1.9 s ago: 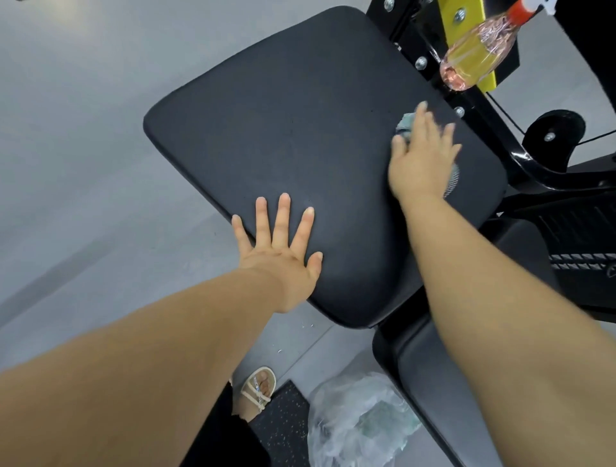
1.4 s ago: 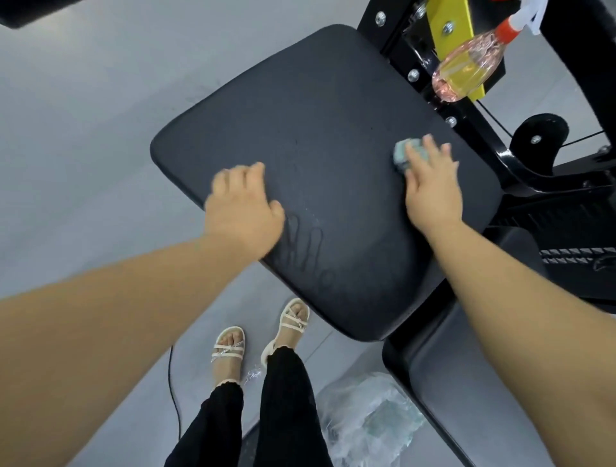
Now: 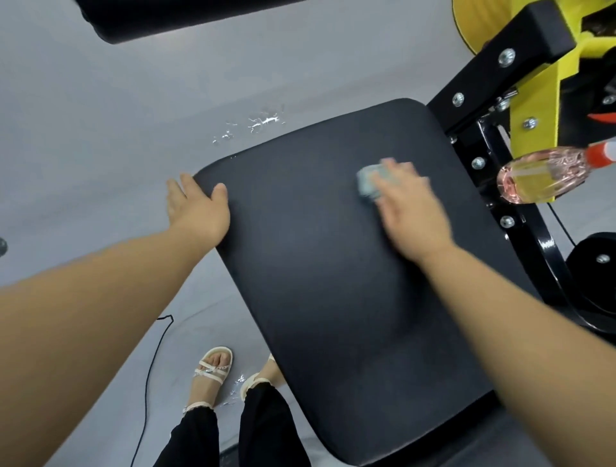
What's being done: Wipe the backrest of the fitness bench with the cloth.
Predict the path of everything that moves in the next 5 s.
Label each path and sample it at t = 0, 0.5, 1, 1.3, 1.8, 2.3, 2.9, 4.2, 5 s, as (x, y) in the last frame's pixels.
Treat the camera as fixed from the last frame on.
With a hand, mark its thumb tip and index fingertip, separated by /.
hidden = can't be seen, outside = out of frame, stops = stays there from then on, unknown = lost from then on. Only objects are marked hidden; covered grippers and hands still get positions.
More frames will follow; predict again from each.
teal cleaning cloth: (373, 182) (281, 191) (338, 138) (217, 159) (260, 160) (371, 137) (417, 110) (255, 296) (337, 420)
left hand: (216, 184)/(186, 170) (211, 190)/(184, 173) (218, 193)/(185, 175) (220, 195)/(187, 176) (221, 200)/(192, 175) (321, 142)/(309, 124) (360, 168)/(326, 134) (209, 222)/(208, 209) (336, 345)/(334, 307)
right hand: (385, 199)/(377, 178) (233, 199)/(219, 172) (313, 132)/(313, 112) (231, 154)/(222, 149) (192, 177)/(190, 173) (346, 142)/(348, 127) (417, 125)/(420, 105) (254, 316)/(237, 269) (344, 435)/(348, 394)

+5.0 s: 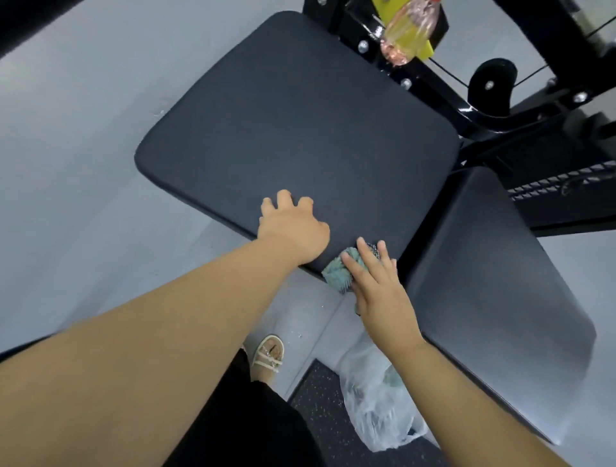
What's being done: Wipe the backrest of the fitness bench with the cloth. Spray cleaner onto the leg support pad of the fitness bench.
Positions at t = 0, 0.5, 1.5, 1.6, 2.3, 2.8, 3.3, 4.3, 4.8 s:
teal cleaning cloth: (346, 270) (376, 196) (365, 159) (372, 126) (359, 122) (394, 90) (373, 86) (155, 52) outside
pink spray bottle: (411, 29) (411, 29) (411, 29) (411, 29) (411, 29) (411, 29) (413, 30) (301, 74) (2, 67)
left hand: (318, 216)/(305, 197) (301, 218)/(300, 199) (281, 137)/(282, 133) (256, 125)/(255, 118) (278, 128)/(277, 126) (372, 44)/(350, 66) (356, 39)/(354, 34) outside outside
right hand: (356, 275)/(346, 249) (360, 217)/(365, 193) (372, 162)/(365, 143) (374, 135)/(373, 115) (362, 139)/(353, 119) (386, 89)/(399, 62) (421, 8)/(445, 1) outside outside

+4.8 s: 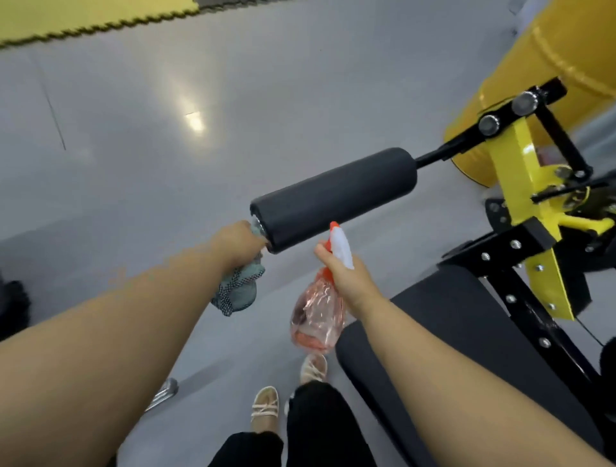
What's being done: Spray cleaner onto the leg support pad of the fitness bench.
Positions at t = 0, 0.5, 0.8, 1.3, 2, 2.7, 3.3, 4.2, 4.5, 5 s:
teal cleaning cloth: (239, 284) (273, 243) (269, 235) (268, 252) (266, 260) (269, 254) (273, 250) (242, 248) (285, 248) (241, 245)
pink spray bottle: (321, 302) (362, 268) (361, 256) (410, 241) (366, 268) (413, 239) (373, 267) (417, 244) (381, 265) (406, 238)
left hand: (257, 240)/(254, 239) (274, 215)/(274, 191) (272, 210)/(270, 186) (277, 227)/(277, 205) (269, 234)/(266, 207) (276, 226)/(275, 203) (273, 226)/(268, 201) (274, 238)/(273, 205) (284, 246)/(280, 225) (273, 232)/(270, 203)
right hand: (317, 246)/(316, 239) (325, 212)/(328, 217) (324, 200)/(321, 189) (395, 185)/(394, 178) (325, 215)/(324, 217) (396, 183)/(395, 182) (332, 212)/(335, 218) (394, 185)/(393, 187) (349, 211)/(349, 215) (379, 181)/(377, 170)

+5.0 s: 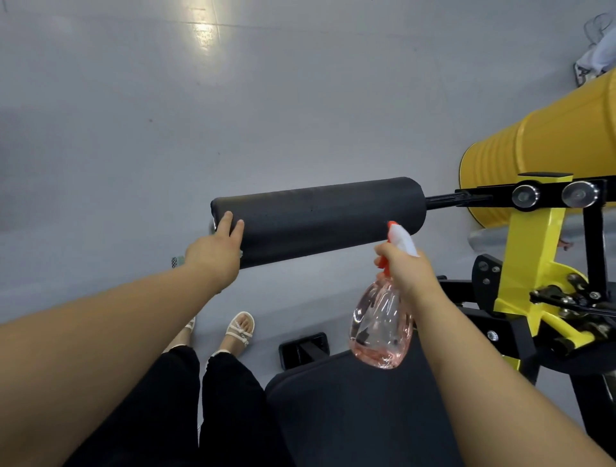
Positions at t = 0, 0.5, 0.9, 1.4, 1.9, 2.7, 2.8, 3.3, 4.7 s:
teal cleaning cloth: (180, 262) (239, 244) (185, 274) (273, 246) (353, 353) (421, 388) (418, 389) (383, 351) (274, 276)
pink spray bottle: (383, 316) (358, 322) (354, 303) (397, 317) (472, 346) (505, 433) (517, 436) (517, 418) (521, 463)
left hand: (228, 254)/(237, 213) (235, 249)/(238, 212) (239, 262)/(242, 231) (272, 246)/(281, 231) (412, 383)/(425, 306) (465, 397)/(467, 382) (457, 385)/(456, 378) (409, 350)/(409, 346) (262, 238)/(264, 245)
right hand: (378, 247)/(381, 227) (331, 258)/(331, 253) (341, 240)/(345, 221) (397, 260)/(397, 260) (474, 299)/(473, 285) (496, 411)/(500, 424) (512, 411)/(512, 434) (506, 396)/(519, 424) (305, 264)/(308, 258)

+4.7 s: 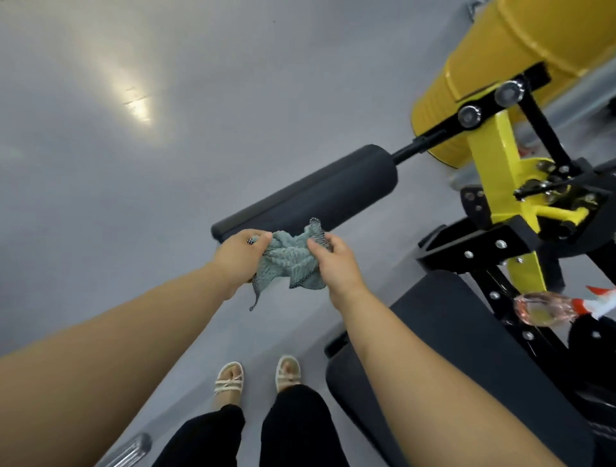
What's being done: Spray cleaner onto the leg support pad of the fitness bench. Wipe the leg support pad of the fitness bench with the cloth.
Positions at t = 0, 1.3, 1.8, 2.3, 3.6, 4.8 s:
teal cleaning cloth: (288, 260) (312, 234) (292, 221) (307, 205) (320, 198) (334, 191)
left hand: (264, 230)/(268, 237) (246, 241)/(242, 225) (229, 252)/(233, 233) (224, 249)/(229, 232) (316, 242)/(293, 197) (262, 212)/(256, 202)
right hand: (309, 239)/(310, 235) (312, 231)/(318, 229) (289, 228)/(285, 212) (310, 214)/(310, 197) (332, 205)/(327, 188) (327, 199)/(329, 182)

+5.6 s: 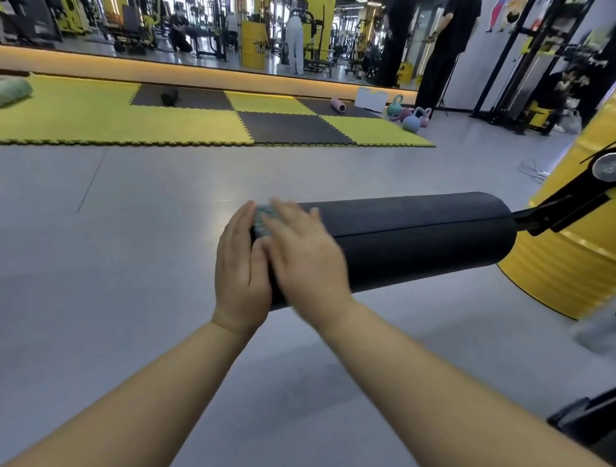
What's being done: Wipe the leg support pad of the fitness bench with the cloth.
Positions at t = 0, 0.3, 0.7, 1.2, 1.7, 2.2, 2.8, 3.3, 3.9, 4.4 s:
teal cleaning cloth: (265, 220) (379, 219) (299, 239) (268, 235) (279, 215) (377, 221) (410, 205) (498, 232) (491, 256) (463, 209)
black cylindrical leg support pad: (383, 245) (369, 245) (353, 246) (347, 247) (337, 244) (329, 242) (336, 240) (331, 239) stops
left hand: (254, 238)/(253, 205) (255, 248)/(253, 215) (261, 268)/(259, 232) (240, 230)/(242, 207) (261, 242)/(248, 208) (266, 242)/(256, 212) (371, 243)/(351, 209) (392, 255)/(368, 208) (394, 255)/(369, 206) (389, 259)/(363, 209)
right hand: (276, 233)/(273, 218) (385, 225)/(381, 212) (307, 249)/(300, 228) (276, 239)/(273, 217) (288, 225)/(282, 205) (373, 207)/(365, 199) (403, 225)/(399, 206) (506, 224)/(512, 210) (513, 236)/(503, 235) (458, 206)/(461, 195)

